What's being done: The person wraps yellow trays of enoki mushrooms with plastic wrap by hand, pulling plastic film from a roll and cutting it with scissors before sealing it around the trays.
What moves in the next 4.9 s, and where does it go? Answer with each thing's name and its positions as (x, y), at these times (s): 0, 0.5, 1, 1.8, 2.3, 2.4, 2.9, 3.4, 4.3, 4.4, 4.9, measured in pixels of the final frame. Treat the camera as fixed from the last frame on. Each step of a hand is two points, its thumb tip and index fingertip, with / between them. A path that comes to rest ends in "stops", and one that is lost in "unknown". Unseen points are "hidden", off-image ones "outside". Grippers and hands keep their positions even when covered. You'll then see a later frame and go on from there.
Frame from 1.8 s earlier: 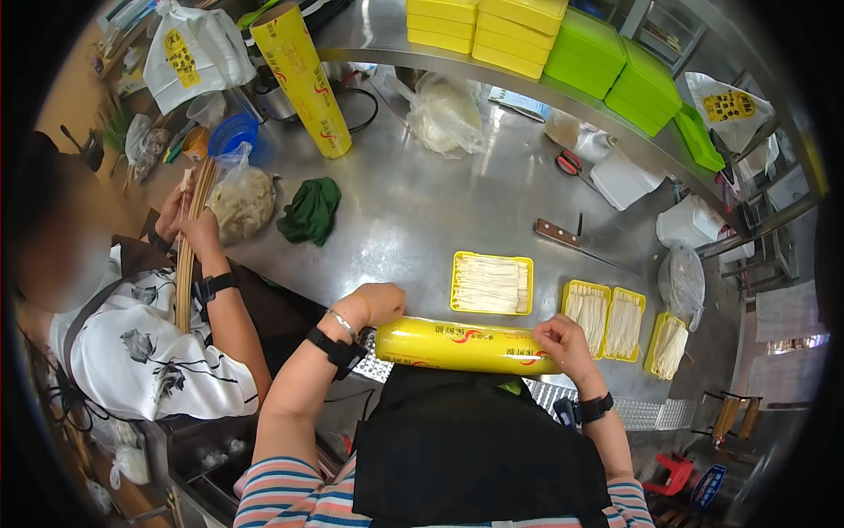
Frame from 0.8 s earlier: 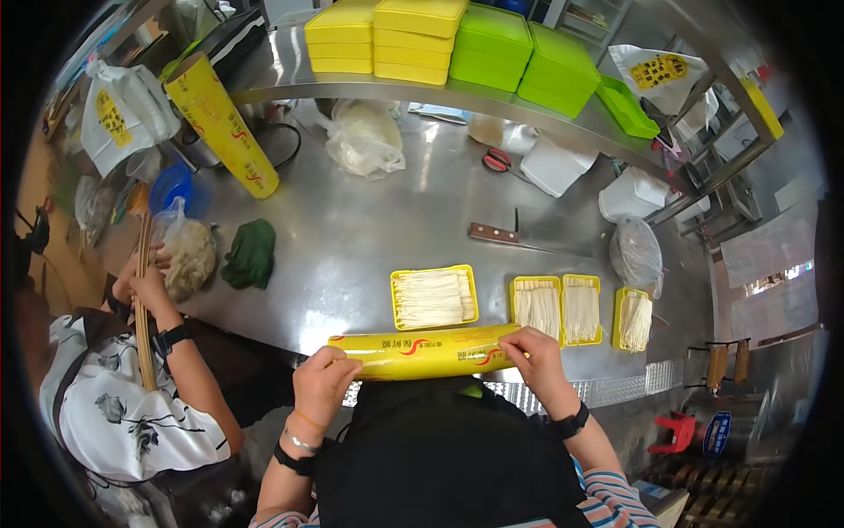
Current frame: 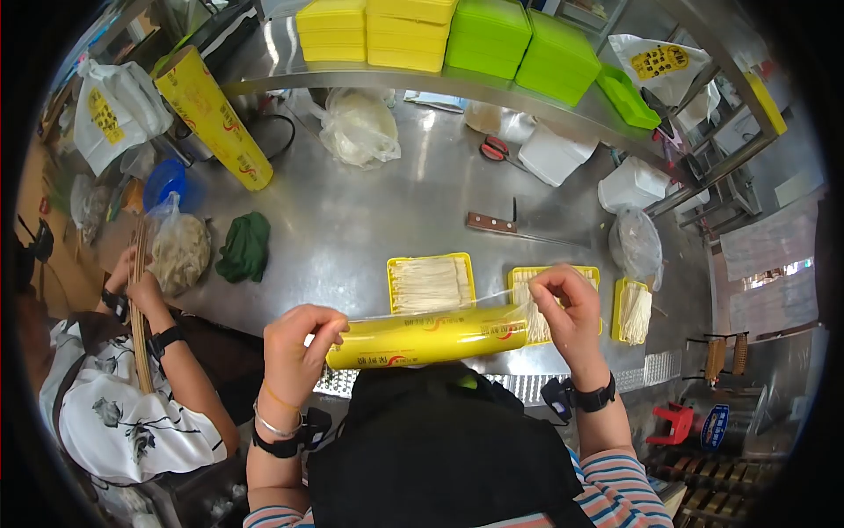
yellow plastic wrap roll: (426, 338) (435, 321) (444, 303) stops
yellow tray of enoki mushrooms: (431, 285) (431, 285) (431, 285) (431, 285) (431, 286) (430, 287) (432, 285) (434, 280) (436, 323) (436, 328) (449, 367)
left hand: (340, 319)/(340, 321) (376, 234)/(366, 237) (379, 227)/(375, 235) (393, 222)/(389, 228) (394, 246)/(402, 245) (393, 247)/(401, 249) (403, 247)/(403, 260) (402, 241)/(403, 252) (416, 321)/(425, 313) (415, 327)/(423, 320) (461, 286)/(468, 279)
right hand: (535, 284)/(539, 283) (463, 221)/(470, 220) (457, 223)/(463, 231) (464, 239)/(468, 243) (464, 260)/(463, 259) (465, 262)/(463, 260) (471, 259)/(467, 257) (477, 247)/(468, 258) (508, 278)/(478, 294) (512, 285)/(482, 299) (517, 316)/(493, 336)

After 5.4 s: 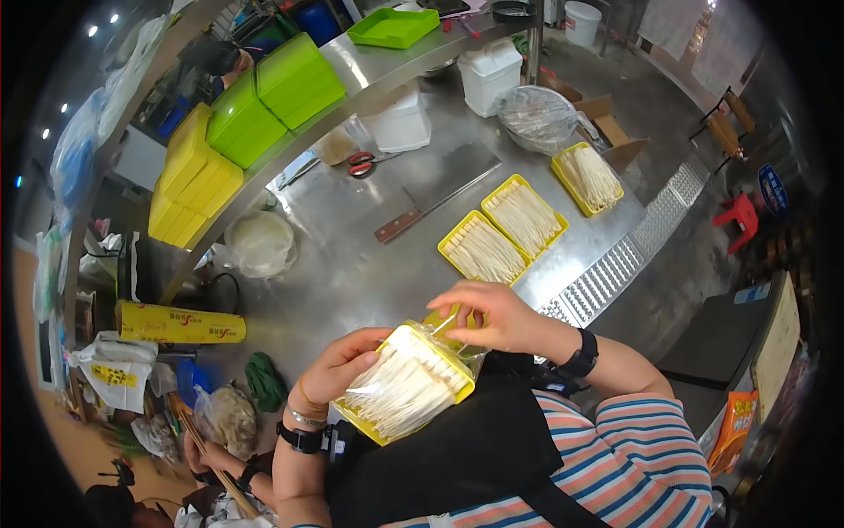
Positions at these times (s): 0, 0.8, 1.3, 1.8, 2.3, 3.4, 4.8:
right hand: (448, 329)/(436, 307) (429, 291)/(431, 287) (447, 263)/(441, 293) (435, 280)/(436, 293) (398, 305)/(404, 296) (394, 344)/(392, 343) (385, 355)/(383, 350)

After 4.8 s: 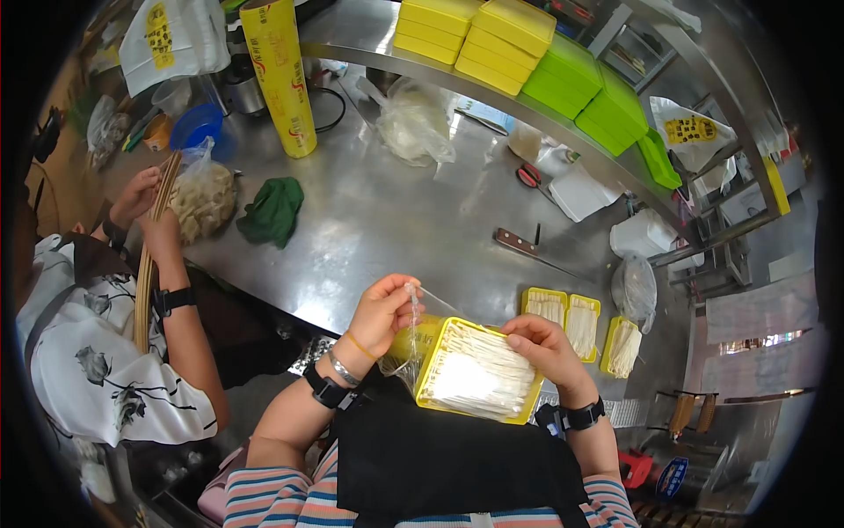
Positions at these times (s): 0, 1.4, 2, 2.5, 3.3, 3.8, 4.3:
yellow tray of enoki mushrooms: (480, 372) (480, 366) (485, 362) (480, 355) (444, 332) (449, 321) (449, 323)
red-handled scissors: (531, 180) (531, 180) (531, 180) (531, 180) (531, 180) (499, 190) (499, 202)
left hand: (408, 280)/(417, 281) (473, 314)/(480, 320) (410, 299)/(414, 283) (450, 308)/(455, 289) (406, 300)/(417, 303) (411, 298)/(415, 293) (410, 298)/(416, 292)
right hand: (510, 338)/(504, 331) (517, 338)/(510, 333) (520, 332)/(513, 327) (513, 323)/(505, 320) (527, 199)/(522, 196) (502, 185)/(504, 186) (506, 201)/(515, 194)

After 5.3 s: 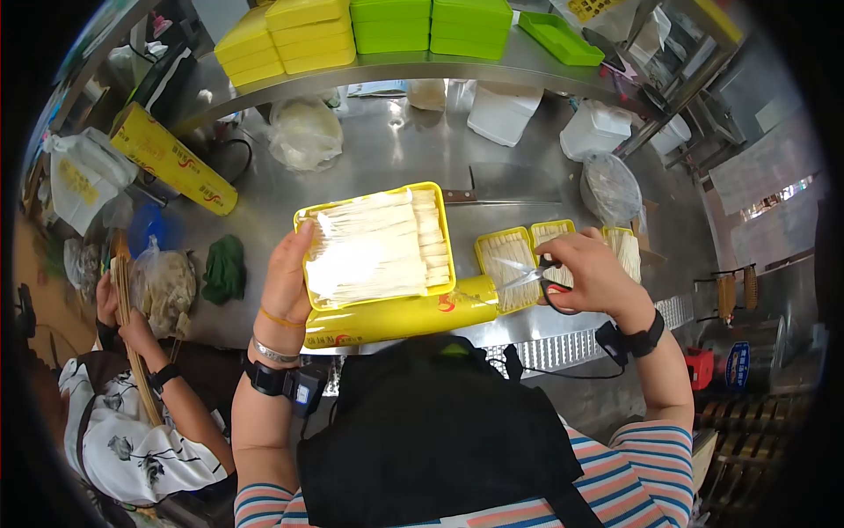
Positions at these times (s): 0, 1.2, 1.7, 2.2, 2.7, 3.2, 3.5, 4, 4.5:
yellow tray of enoki mushrooms: (376, 246) (364, 243) (354, 215) (304, 199) (306, 201) (340, 309) (351, 363) (370, 364) (372, 296)
red-handled scissors: (538, 275) (372, 315) (332, 314) (362, 279) (389, 248) stops
left hand: (306, 220)/(331, 216) (290, 219)/(316, 216) (264, 200)/(300, 193) (226, 202)/(256, 189) (228, 205)/(258, 191) (277, 279)/(283, 247) (295, 319)/(303, 283) (316, 311)/(330, 281) (317, 279)/(318, 256)
right hand: (548, 292)/(545, 252) (373, 327)/(350, 292) (333, 303)/(315, 271) (381, 263)/(374, 239) (401, 262)/(405, 263) (453, 260)/(454, 255) (419, 327)/(417, 320) (362, 280)/(360, 275) (408, 270)/(427, 254)

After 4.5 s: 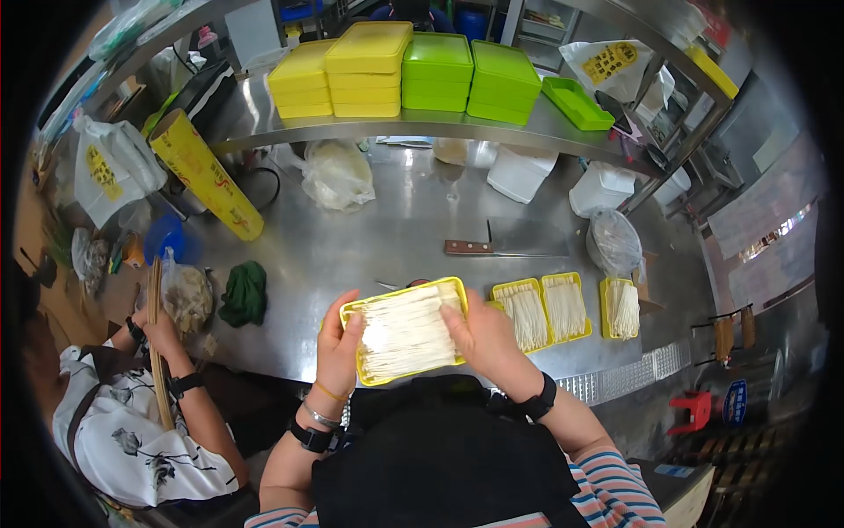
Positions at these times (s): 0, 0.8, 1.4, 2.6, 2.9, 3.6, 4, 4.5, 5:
yellow tray of enoki mushrooms: (406, 331) (451, 285) (470, 277) (488, 423) (479, 425) (437, 395) (439, 398) (445, 359) (335, 246)
left hand: (357, 312)/(357, 291) (365, 318)/(387, 291) (384, 323)/(390, 316) (451, 360)/(457, 367) (492, 340)/(493, 333) (410, 330)/(434, 336) (441, 358)/(463, 351) (415, 318)/(423, 320) (304, 232)/(309, 237)
right hand: (443, 310)/(456, 297) (484, 250)/(474, 269) (506, 242)/(491, 262) (487, 367)/(474, 369) (475, 367)/(465, 370) (453, 357)/(442, 355) (452, 359)/(448, 355) (504, 322)/(497, 322) (556, 365)/(540, 372)

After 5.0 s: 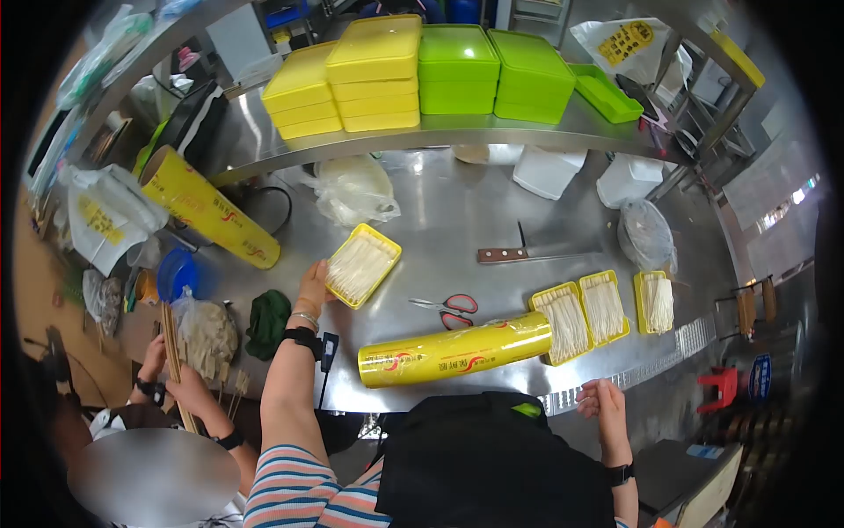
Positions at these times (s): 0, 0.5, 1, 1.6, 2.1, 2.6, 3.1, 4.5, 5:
yellow plastic wrap roll: (455, 351) (455, 351) (455, 351) (455, 351) (445, 386) (461, 390) (484, 382) stops
red-handled scissors: (448, 310) (448, 310) (459, 267) (454, 240) stops
yellow tray of enoki mushrooms: (563, 322) (563, 322) (563, 322) (563, 322) (557, 319) (478, 314) (480, 317) (485, 323) (485, 323)
left hand: (325, 257)/(331, 260) (410, 301)/(419, 283) (440, 277)/(444, 263) (475, 340)/(479, 287) (446, 407)/(453, 366) (463, 410)/(472, 367) (446, 325)/(437, 310) (431, 326)/(430, 309) (384, 386)/(373, 368)
right hand: (602, 377)/(586, 384) (585, 386)/(571, 393) (594, 396)/(584, 402) (597, 399)/(594, 399) (547, 367)/(552, 362) (516, 338)/(508, 332) (553, 365)/(553, 348) (556, 364)/(555, 348) (558, 374)/(564, 359)

